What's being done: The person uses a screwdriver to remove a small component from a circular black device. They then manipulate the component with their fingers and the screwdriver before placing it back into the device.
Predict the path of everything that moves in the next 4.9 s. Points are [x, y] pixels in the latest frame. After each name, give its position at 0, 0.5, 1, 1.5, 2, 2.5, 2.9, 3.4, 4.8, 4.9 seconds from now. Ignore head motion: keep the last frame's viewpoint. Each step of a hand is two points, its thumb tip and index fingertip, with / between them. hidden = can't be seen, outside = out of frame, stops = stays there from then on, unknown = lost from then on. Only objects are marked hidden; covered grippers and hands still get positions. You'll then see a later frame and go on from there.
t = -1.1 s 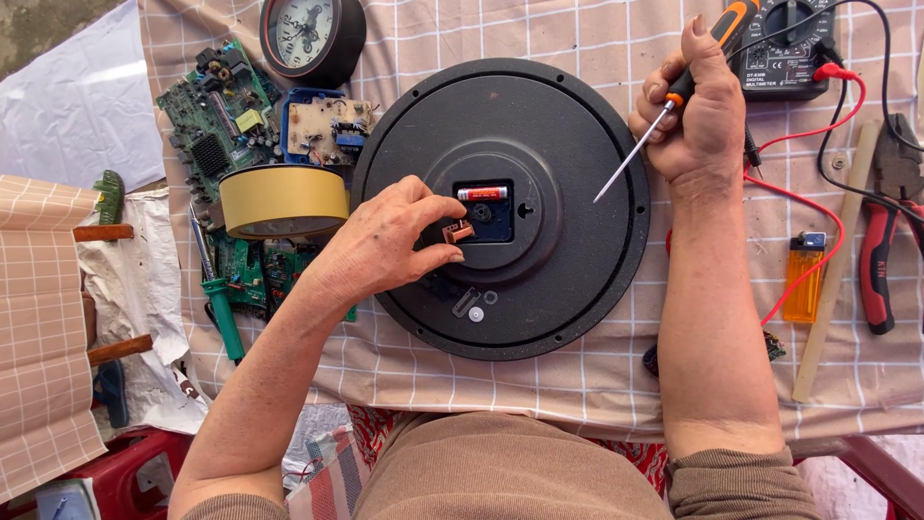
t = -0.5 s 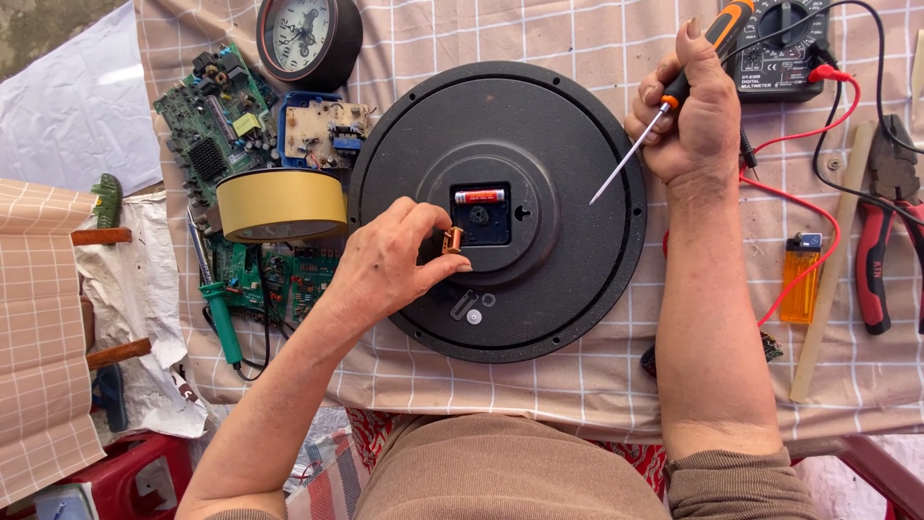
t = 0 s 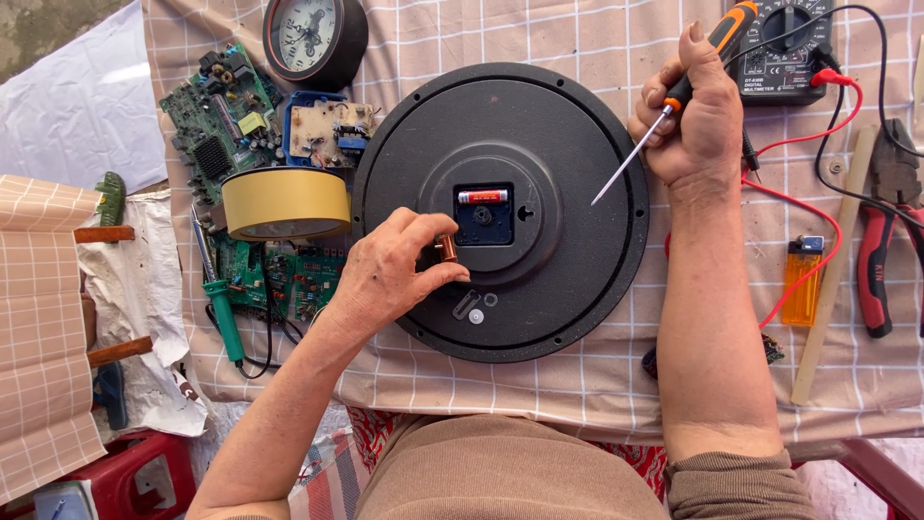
small copper coil component: [446, 248] [446, 251] [459, 217] [464, 217] [466, 218] [494, 217] [475, 214] [491, 219] [501, 232] [499, 231]
left hand: [465, 273]/[451, 228] [448, 268]/[441, 243] [461, 234]/[454, 210] [462, 235]/[463, 207] [460, 232]/[466, 212] [490, 238]/[497, 194] [471, 239]/[480, 191] [482, 235]/[482, 208] [511, 220]/[503, 216] [512, 222]/[502, 218]

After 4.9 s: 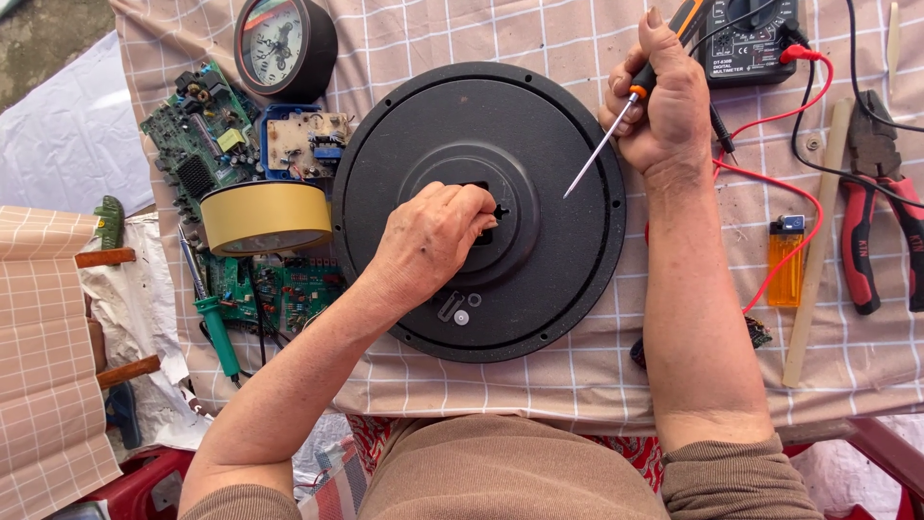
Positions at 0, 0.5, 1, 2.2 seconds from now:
left hand: [490, 219]/[480, 216] [467, 207]/[476, 191] [474, 231]/[474, 209] [482, 224]/[476, 218]

